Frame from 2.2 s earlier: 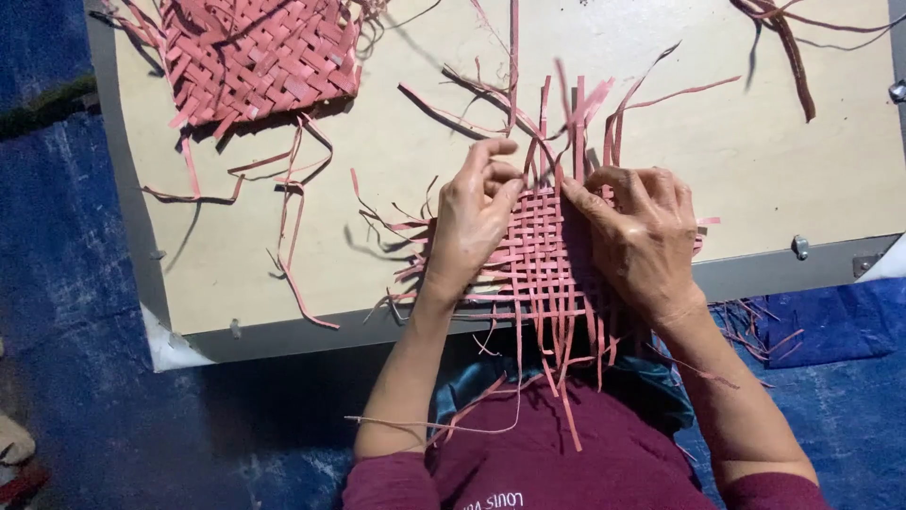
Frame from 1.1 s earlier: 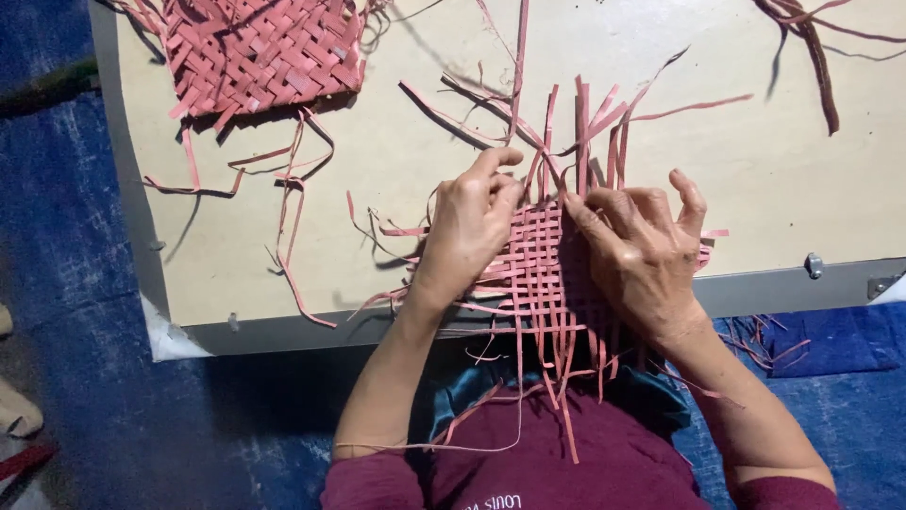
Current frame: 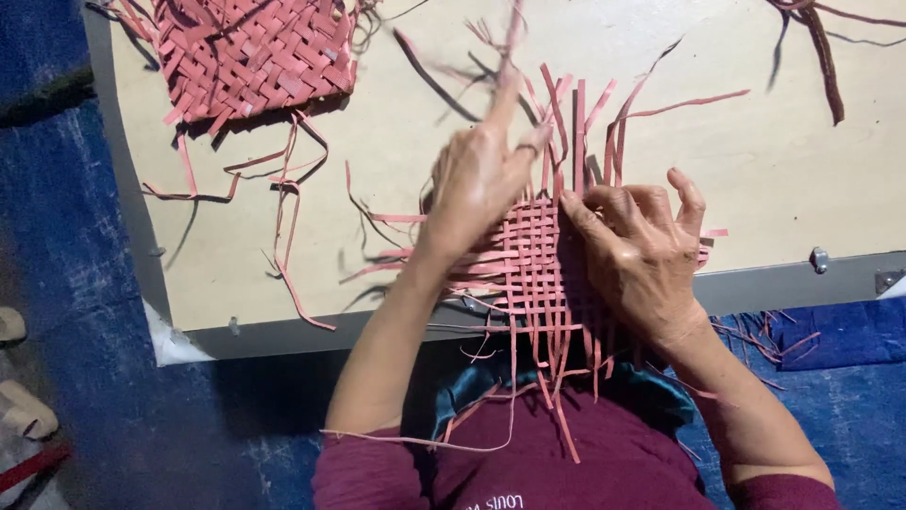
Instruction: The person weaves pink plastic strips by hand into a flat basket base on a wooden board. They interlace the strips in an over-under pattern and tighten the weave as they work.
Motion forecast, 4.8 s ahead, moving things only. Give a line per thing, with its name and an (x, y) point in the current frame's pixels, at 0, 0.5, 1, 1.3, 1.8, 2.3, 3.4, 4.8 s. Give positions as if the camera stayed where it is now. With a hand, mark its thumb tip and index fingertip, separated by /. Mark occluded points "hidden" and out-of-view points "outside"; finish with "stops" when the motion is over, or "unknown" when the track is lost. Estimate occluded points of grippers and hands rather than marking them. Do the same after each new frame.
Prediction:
long bent pink strip with frayed end: (504, 74) (476, 91) (475, 102) stops
left hand: (543, 135)/(507, 65) (463, 116)/(468, 111) (529, 199)/(524, 170) (531, 199)/(523, 190) (537, 213)/(519, 160) (529, 210)/(519, 203) (511, 211)/(529, 196) (541, 204)/(535, 170)
right hand: (596, 204)/(564, 189) (596, 204)/(560, 185) (590, 208)/(558, 190) (590, 211)/(558, 191) (594, 219)/(564, 208) (586, 224)/(571, 219) (563, 225)/(572, 222) (552, 200)/(559, 165)

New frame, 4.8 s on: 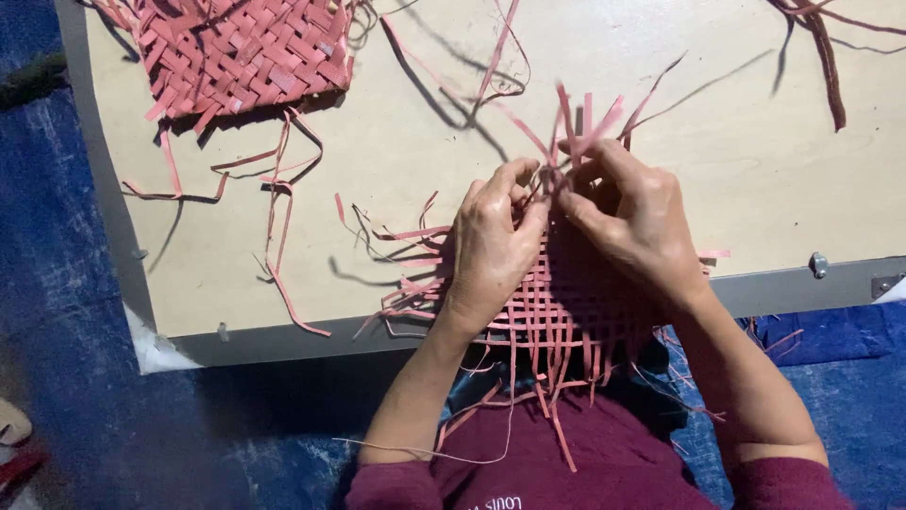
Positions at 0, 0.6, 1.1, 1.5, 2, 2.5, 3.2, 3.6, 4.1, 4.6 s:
long bent pink strip with frayed end: (478, 99) (504, 107) (503, 118) (517, 120) (559, 145) (565, 140) (542, 157) (536, 168) (537, 155) (584, 74)
left hand: (541, 200)/(535, 165) (536, 198)/(538, 201) (544, 202)/(538, 208) (539, 204)/(535, 203) (540, 210)/(544, 201) (539, 206)/(544, 197) (516, 208)/(525, 203) (533, 207)/(519, 202) (531, 213)/(525, 195) (525, 210)/(544, 202)
right hand: (554, 196)/(560, 160) (568, 224)/(571, 200) (571, 218)/(580, 229) (564, 197)/(588, 218) (576, 202)/(589, 206) (563, 208)/(571, 188) (559, 216)/(567, 205) (537, 228)/(558, 219) (546, 201)/(556, 212) (555, 142)/(560, 68)

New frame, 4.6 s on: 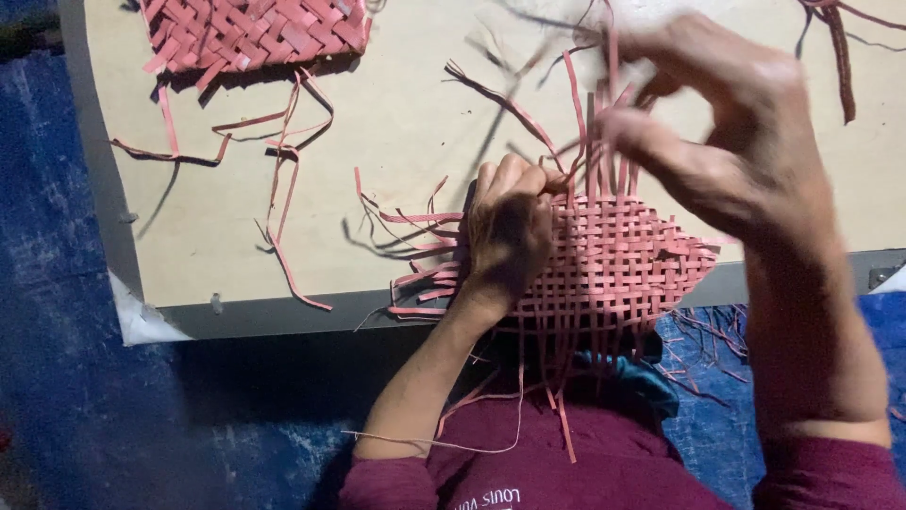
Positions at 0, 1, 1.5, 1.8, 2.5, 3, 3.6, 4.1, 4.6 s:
long bent pink strip with frayed end: (606, 64) (545, 32) stops
left hand: (539, 198)/(557, 191) (529, 198)/(541, 185) (544, 199)/(554, 187) (538, 200)/(552, 191) (546, 213)/(548, 212) (543, 206)/(547, 193) (533, 207)/(547, 204) (531, 213)/(537, 208) (523, 213)/(535, 220)
right hand: (590, 121)/(598, 48) (596, 172)/(592, 155) (578, 213)/(576, 189) (574, 209)/(580, 211) (566, 202)/(587, 209) (561, 218)/(583, 203) stops

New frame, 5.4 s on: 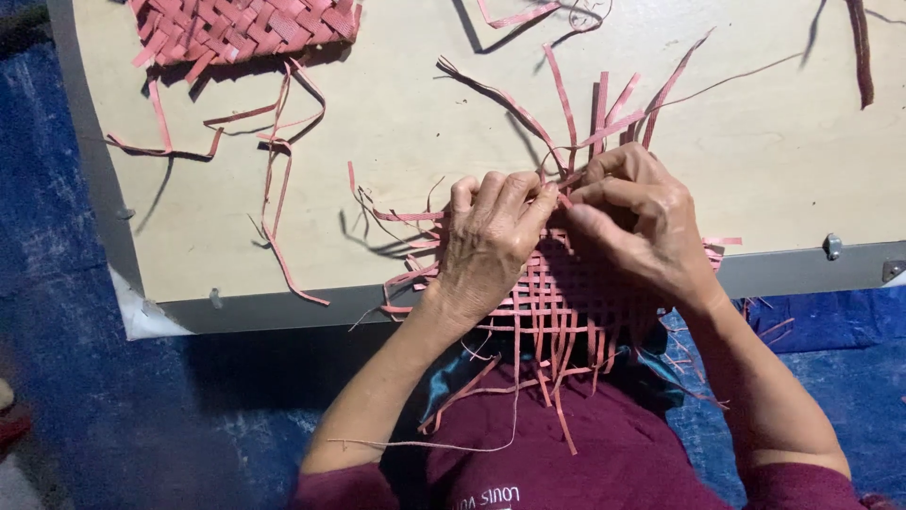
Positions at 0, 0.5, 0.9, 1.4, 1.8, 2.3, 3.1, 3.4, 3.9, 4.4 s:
left hand: (526, 204)/(558, 186) (536, 205)/(553, 197) (539, 200)/(548, 201) (525, 186)/(524, 193) (532, 201)/(531, 200) (556, 191)/(547, 182) (548, 201)/(551, 190) (548, 208)/(554, 194) (549, 205)/(542, 210) (540, 190)/(516, 189)
right hand: (569, 210)/(570, 208) (581, 204)/(578, 192) (588, 205)/(579, 201) (586, 209)/(577, 205) (584, 208)/(578, 199) (586, 209)/(577, 196) (589, 206)/(578, 191) (588, 207)/(577, 194) (588, 206)/(571, 196) (584, 198)/(578, 208)

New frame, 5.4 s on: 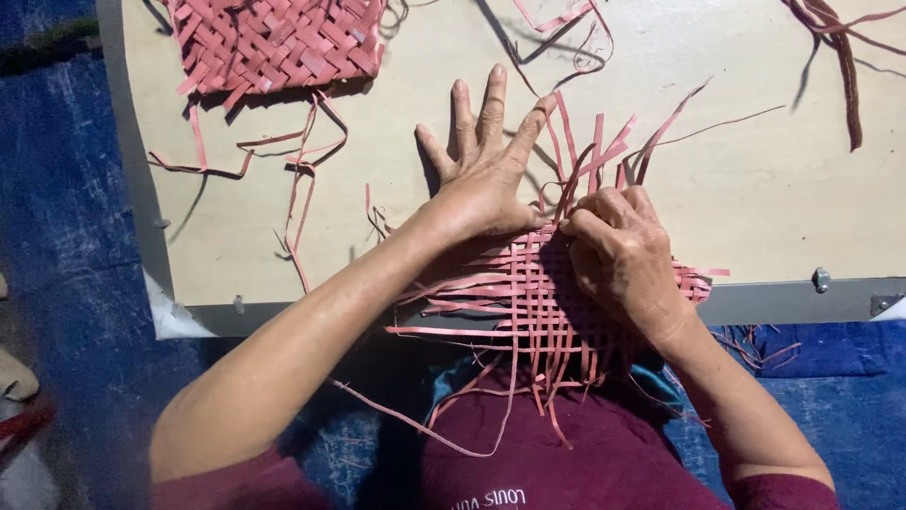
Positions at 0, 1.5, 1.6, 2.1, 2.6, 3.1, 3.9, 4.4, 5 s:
left hand: (540, 230)/(552, 95) (540, 226)/(569, 217) (541, 221)/(573, 205) (546, 226)/(579, 208) (542, 239)/(594, 211) (607, 234)/(580, 218) (588, 228)/(573, 229) (586, 234)/(577, 205) (587, 227)/(598, 195)
right hand: (583, 222)/(570, 234) (671, 213)/(671, 183) (671, 218)/(669, 184) (669, 224)/(670, 190) (626, 219)/(640, 212) (633, 206)/(630, 226) (620, 234)/(608, 231) (609, 224)/(619, 199) (613, 213)/(636, 204)

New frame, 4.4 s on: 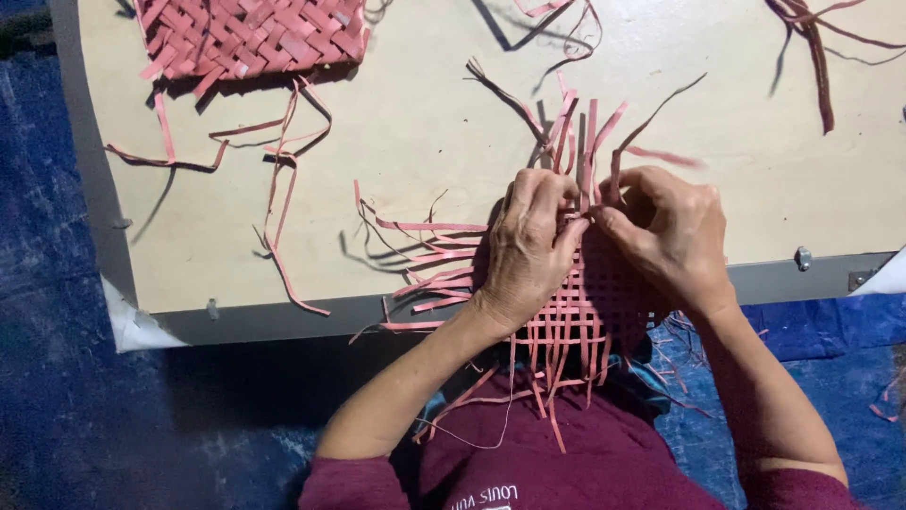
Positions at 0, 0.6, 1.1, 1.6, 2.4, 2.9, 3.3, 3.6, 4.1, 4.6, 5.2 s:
left hand: (580, 224)/(573, 195) (582, 217)/(594, 185) (546, 216)/(590, 185) (565, 202)/(589, 177) (576, 209)/(587, 186) (564, 207)/(583, 208) (536, 233)/(578, 171) (526, 226)/(570, 198) (532, 227)/(569, 225) (567, 207)/(581, 202) (570, 213)/(580, 216)
right hand: (602, 214)/(610, 189) (606, 203)/(629, 193) (620, 208)/(617, 206) (624, 204)/(605, 202) (632, 205)/(608, 201) (631, 205)/(606, 206) (615, 214)/(591, 202) (610, 219)/(582, 201) (591, 210)/(592, 202) (601, 200)/(604, 198) (585, 199)/(590, 196)

